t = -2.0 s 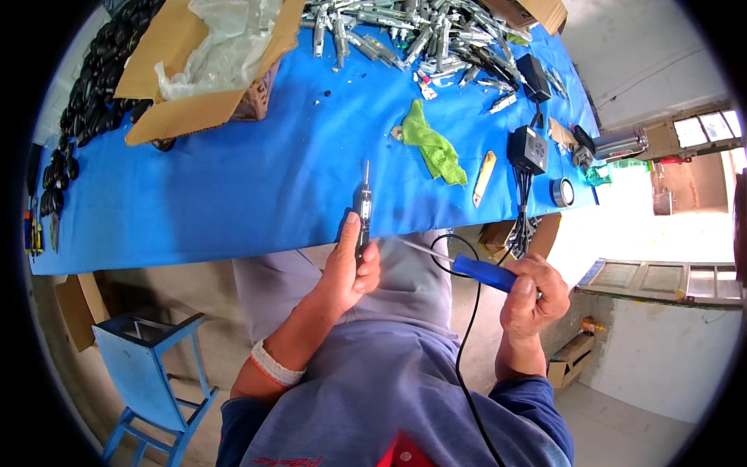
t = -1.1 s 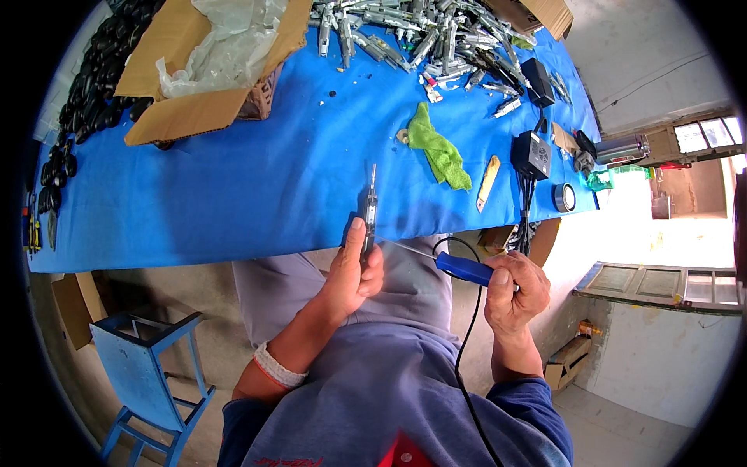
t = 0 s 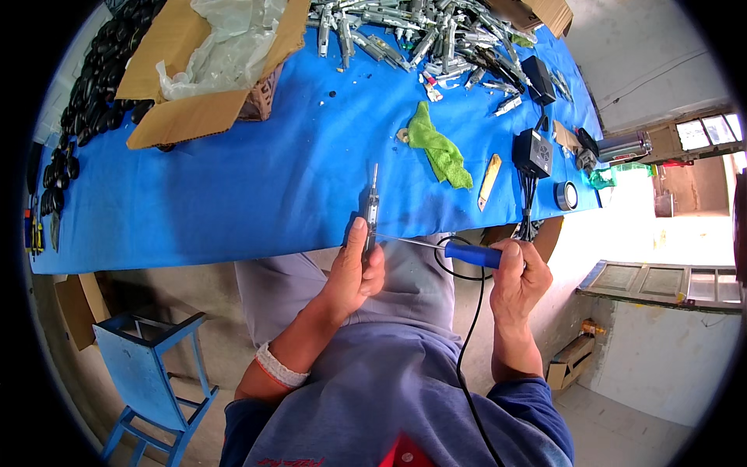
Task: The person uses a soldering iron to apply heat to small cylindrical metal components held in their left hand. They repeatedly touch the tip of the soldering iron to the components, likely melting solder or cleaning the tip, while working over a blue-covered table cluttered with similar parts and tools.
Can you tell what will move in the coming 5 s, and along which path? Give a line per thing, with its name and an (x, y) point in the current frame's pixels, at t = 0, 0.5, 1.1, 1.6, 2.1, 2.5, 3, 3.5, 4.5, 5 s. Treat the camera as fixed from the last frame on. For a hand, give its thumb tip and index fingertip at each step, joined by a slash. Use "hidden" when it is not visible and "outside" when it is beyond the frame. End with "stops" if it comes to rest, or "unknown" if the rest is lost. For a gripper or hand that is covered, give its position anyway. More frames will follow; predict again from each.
blue-handled screwdriver: (460, 250) (464, 254) (457, 259) (457, 261) (457, 261) (458, 262) (456, 264) (456, 268) (456, 273) (450, 274)
right hand: (509, 245)/(496, 250) (512, 250)/(501, 255) (506, 255)/(497, 259) (506, 258)/(497, 262) (505, 260)/(497, 263) (504, 260)/(497, 264) (502, 263)/(497, 264) (499, 270)/(497, 270) (498, 274)/(497, 275) (484, 281)/(488, 276)

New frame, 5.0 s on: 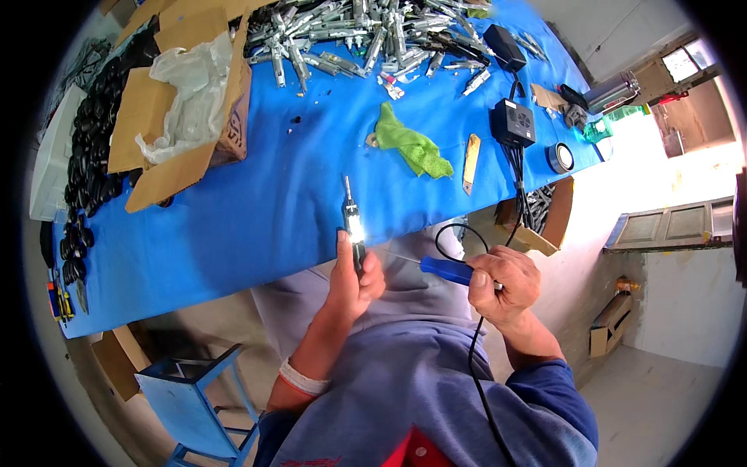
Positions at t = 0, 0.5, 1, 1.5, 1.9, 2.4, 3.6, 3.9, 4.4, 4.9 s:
cylindrical metal component with thin pin: (354, 225) (354, 225) (358, 225) (360, 224) (359, 225) (355, 224) (363, 223) (360, 222) (369, 223) (361, 223)
blue-handled screwdriver: (435, 266) (433, 266) (435, 266) (439, 258) (436, 247) (412, 238) (358, 205) (350, 218) (344, 223) (339, 228)
left hand: (338, 231)/(364, 269) (337, 232)/(364, 269) (342, 232)/(366, 271) (344, 232)/(369, 270) (345, 232)/(369, 270) (344, 232)/(371, 269) (349, 231)/(376, 267) (346, 230)/(374, 268) (367, 213)/(393, 248) (348, 228)/(373, 265)
right hand: (472, 267)/(475, 262) (468, 268)/(472, 261) (475, 266)/(476, 262) (479, 257)/(481, 249) (471, 262)/(482, 239) (440, 244)/(448, 225) (382, 164)/(367, 186) (384, 175)/(380, 205) (354, 262)/(370, 271) (380, 190)/(361, 203)

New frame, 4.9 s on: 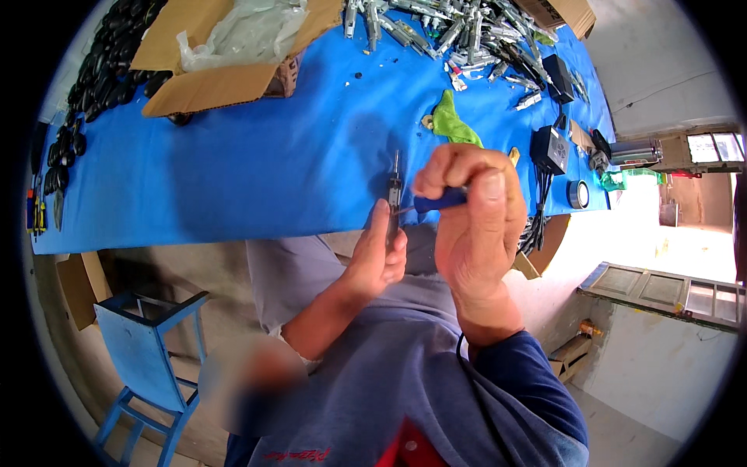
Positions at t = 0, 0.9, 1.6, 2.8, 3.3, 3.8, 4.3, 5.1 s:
blue-handled screwdriver: (430, 202) (439, 188) (472, 197) (439, 199) (439, 205) (453, 193) (455, 195) (451, 213)
right hand: (497, 179)/(455, 183) (468, 155)/(460, 145) (494, 209)/(479, 157) (429, 208)/(440, 179) (431, 219)/(443, 176) (448, 202)/(459, 157) (458, 194)/(474, 153) (460, 230)/(463, 193)

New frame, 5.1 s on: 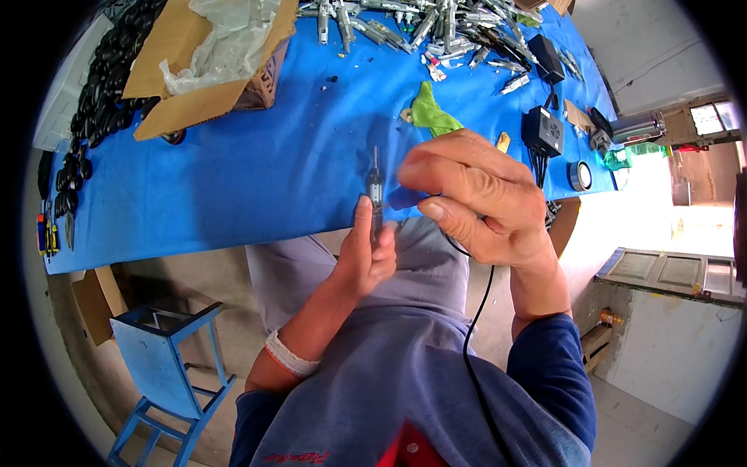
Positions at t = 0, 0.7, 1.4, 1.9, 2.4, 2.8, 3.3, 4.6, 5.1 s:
blue-handled screwdriver: (405, 196) (413, 186) (410, 188) (408, 192) (404, 191) (411, 181) stops
right hand: (418, 213)/(414, 174) (423, 190)/(427, 151) (420, 193)/(421, 157) (415, 202)/(419, 165) (415, 203)/(413, 172) (433, 175)/(426, 146) (433, 180)/(442, 144) (434, 178)/(427, 144) (435, 176)/(441, 137)

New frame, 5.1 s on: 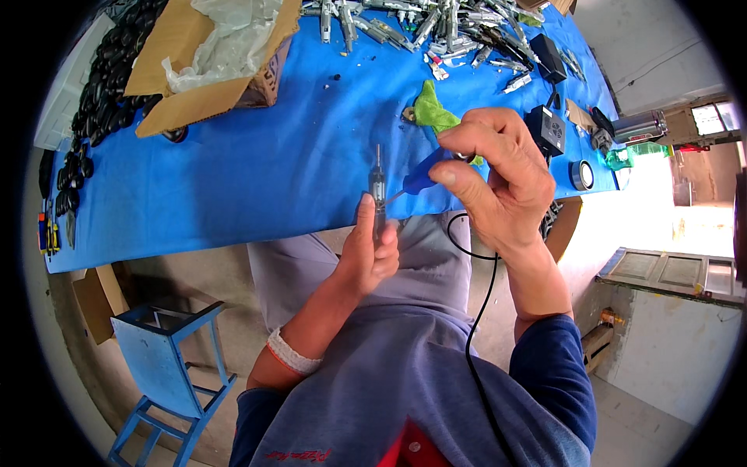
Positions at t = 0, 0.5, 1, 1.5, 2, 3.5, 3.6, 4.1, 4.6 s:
blue-handled screwdriver: (419, 177) (416, 186) (411, 197) (417, 177) (418, 179) (420, 179) (421, 178) (425, 173) (455, 104)
right hand: (438, 173)/(444, 134) (435, 184)/(435, 152) (438, 203)/(424, 178) (442, 178)/(441, 141) (439, 175)/(447, 140) (441, 183)/(435, 151) (438, 181)/(437, 148) (451, 166)/(457, 143) (494, 117)/(514, 107)

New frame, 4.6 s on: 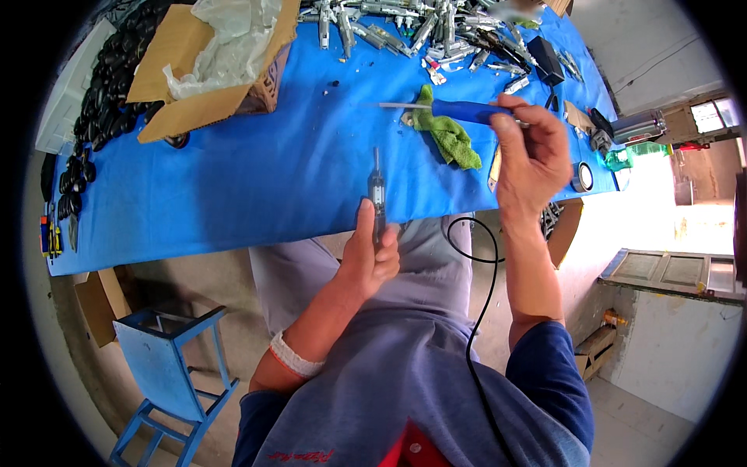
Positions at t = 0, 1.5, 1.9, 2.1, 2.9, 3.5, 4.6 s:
cylindrical metal component with thin pin: (377, 197) (374, 197) (379, 200) (378, 201) (374, 199) (374, 199) (390, 222)
blue-handled screwdriver: (448, 110) (397, 136) stops
left hand: (362, 201)/(382, 244) (359, 204)/(381, 240) (364, 204)/(387, 243) (363, 204)/(385, 243) (358, 204)/(379, 243) (359, 204)/(379, 245) (371, 220)/(386, 268)
right hand: (489, 121)/(509, 111) (379, 216)/(388, 211) (385, 126)/(386, 118) outside (404, 181)/(401, 167) (384, 166)/(381, 156) (387, 174)/(388, 192)

